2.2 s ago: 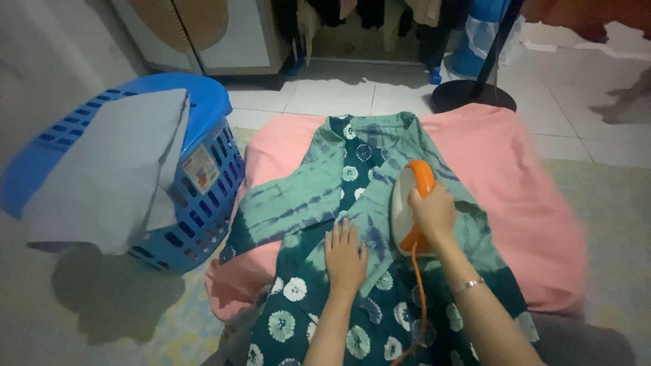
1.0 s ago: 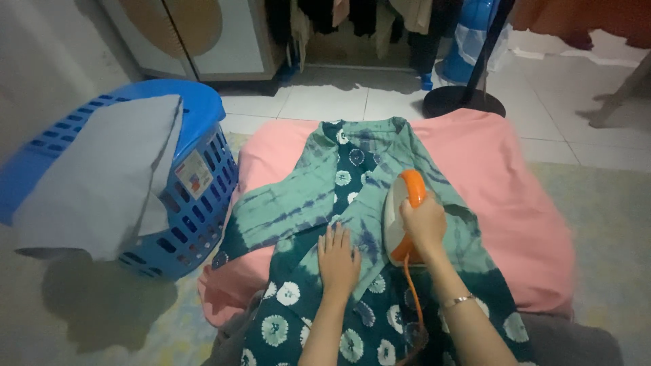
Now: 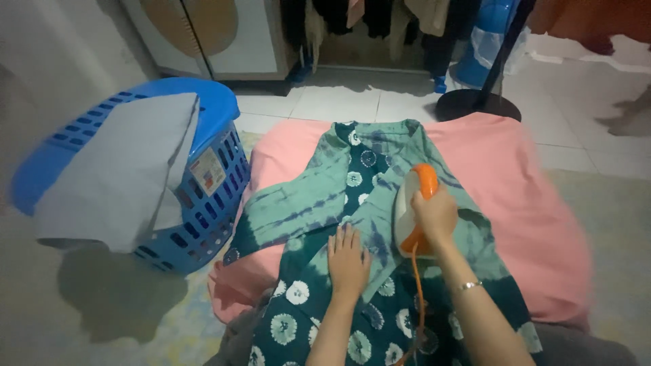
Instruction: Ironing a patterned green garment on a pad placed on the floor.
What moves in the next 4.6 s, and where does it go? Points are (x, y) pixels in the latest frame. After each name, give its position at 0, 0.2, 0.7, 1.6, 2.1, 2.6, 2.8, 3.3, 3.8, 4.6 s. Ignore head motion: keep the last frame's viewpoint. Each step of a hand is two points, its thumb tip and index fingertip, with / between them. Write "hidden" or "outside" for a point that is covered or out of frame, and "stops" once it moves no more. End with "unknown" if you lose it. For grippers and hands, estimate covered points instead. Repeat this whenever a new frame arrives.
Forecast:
right hand: (417, 193)/(427, 191) (418, 190)/(430, 185) (415, 197)/(426, 196) (415, 192)/(429, 191) (414, 197)/(427, 197) (417, 204)/(431, 203) (415, 199)/(427, 199) (419, 204)/(431, 205) (419, 189)/(434, 190) (421, 199)/(437, 197)

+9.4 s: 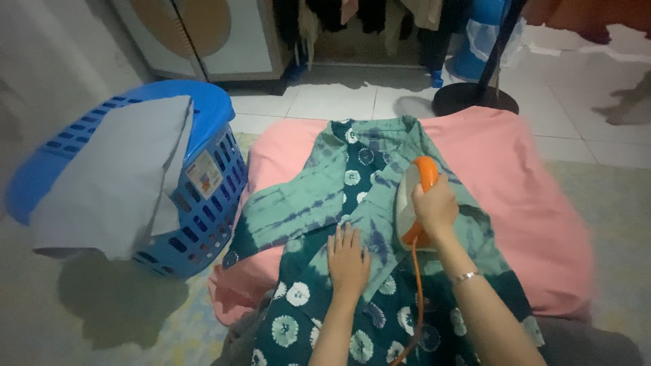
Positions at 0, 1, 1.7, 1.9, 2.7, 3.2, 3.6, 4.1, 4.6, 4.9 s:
orange and white iron: (417, 203) (418, 221) (419, 221) (418, 212) (418, 212) (418, 223) (415, 210) (414, 223) (417, 212) (394, 230)
left hand: (365, 249)/(355, 229) (365, 249)/(355, 230) (365, 249)/(355, 228) (365, 249)/(356, 229) (365, 249)/(356, 229) (365, 249)/(356, 230) (365, 249)/(356, 230) (365, 251)/(355, 231) (368, 251)/(353, 227) (354, 263)/(344, 235)
right hand: (419, 184)/(436, 181) (420, 203)/(437, 198) (419, 204)/(433, 200) (419, 195)/(428, 190) (417, 195)/(429, 192) (419, 207)/(431, 203) (417, 193)/(427, 188) (415, 205)/(424, 202) (414, 189)/(425, 189) (391, 201)/(402, 205)

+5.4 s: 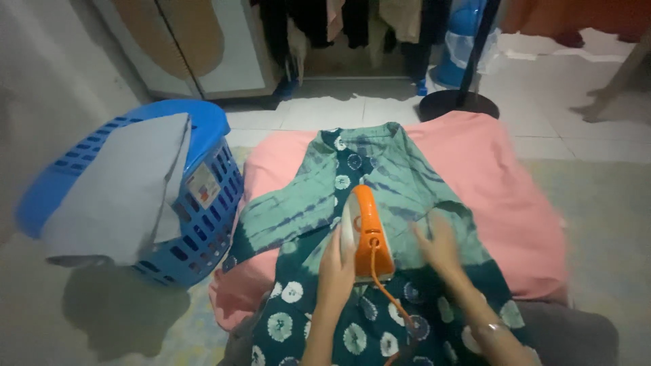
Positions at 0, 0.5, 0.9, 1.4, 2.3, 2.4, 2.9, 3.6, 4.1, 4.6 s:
orange and white iron: (365, 233) (355, 228) (357, 230) (341, 219) (330, 211) (332, 220) (335, 213) (334, 213) (336, 219) (338, 218)
left hand: (352, 244)/(340, 224) (360, 216)/(344, 186) (362, 222)/(349, 189) (346, 206)/(338, 177) (335, 198)/(336, 169) (337, 206)/(337, 176) (342, 202)/(337, 171) (341, 201)/(335, 171) (345, 207)/(339, 175) (346, 208)/(340, 176)
right hand: (414, 227)/(427, 212) (450, 250)/(454, 229) (449, 252)/(452, 237) stops

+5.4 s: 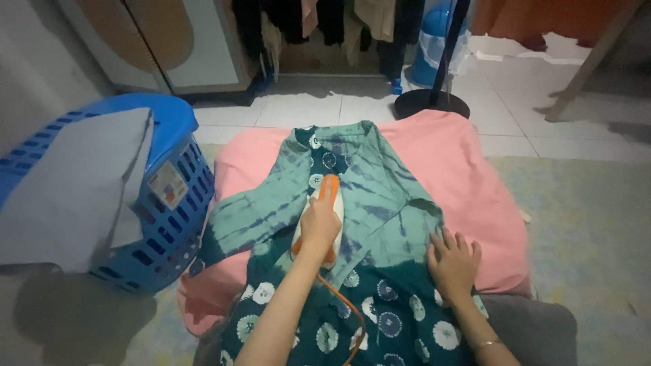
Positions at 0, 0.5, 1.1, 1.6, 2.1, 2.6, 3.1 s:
orange and white iron: (320, 220) (321, 205) (318, 203) (320, 221) (320, 210) (324, 226) (325, 229)
left hand: (328, 211)/(324, 176) (328, 198)/(324, 164) (324, 193)/(321, 160) (327, 211)/(323, 177) (327, 200)/(323, 166) (337, 214)/(323, 179) (298, 239)/(298, 225)
right hand: (430, 248)/(433, 235) (431, 247)/(434, 236) (432, 249)/(435, 235) (431, 248)/(434, 236) (433, 248)/(436, 236) (375, 250)/(373, 239) (327, 200)/(326, 204)

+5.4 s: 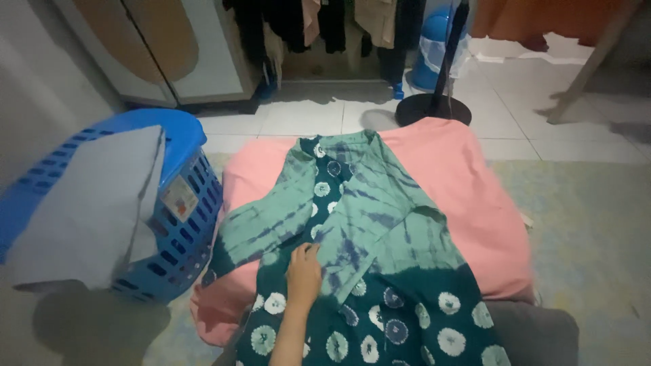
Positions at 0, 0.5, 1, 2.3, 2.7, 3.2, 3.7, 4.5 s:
green patterned garment: (352, 261) (352, 261) (352, 261) (365, 241) (364, 240) (374, 246) (401, 246) (369, 212)
left hand: (315, 262)/(316, 245) (314, 264)/(317, 248) (303, 253)/(290, 234) (269, 221)/(260, 218) (264, 187)/(270, 186) (243, 189)/(250, 178) (224, 135)/(237, 137) (302, 223)/(284, 221)

